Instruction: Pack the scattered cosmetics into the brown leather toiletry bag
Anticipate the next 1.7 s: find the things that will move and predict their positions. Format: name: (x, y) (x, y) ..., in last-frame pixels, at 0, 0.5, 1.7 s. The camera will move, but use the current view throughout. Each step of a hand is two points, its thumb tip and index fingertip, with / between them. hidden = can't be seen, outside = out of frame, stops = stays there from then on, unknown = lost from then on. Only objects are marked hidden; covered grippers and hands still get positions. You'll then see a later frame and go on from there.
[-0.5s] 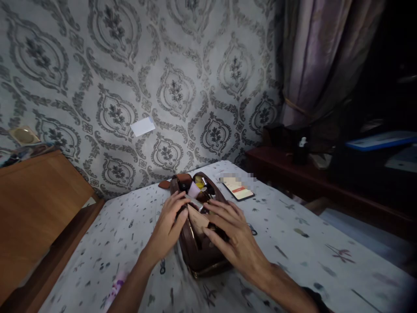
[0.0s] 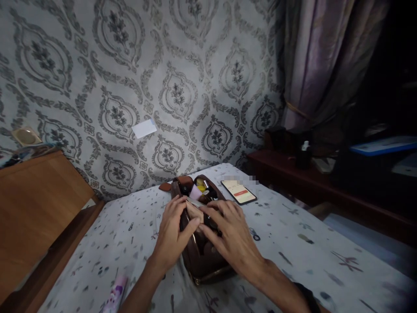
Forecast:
flat beige cosmetic packet: (195, 213) (201, 220) (206, 217)
left hand: (194, 216)/(194, 207) (196, 223)/(194, 220) (195, 218)/(197, 221)
right hand: (202, 221)/(196, 207) (210, 216)/(194, 208) (212, 205)/(206, 206)

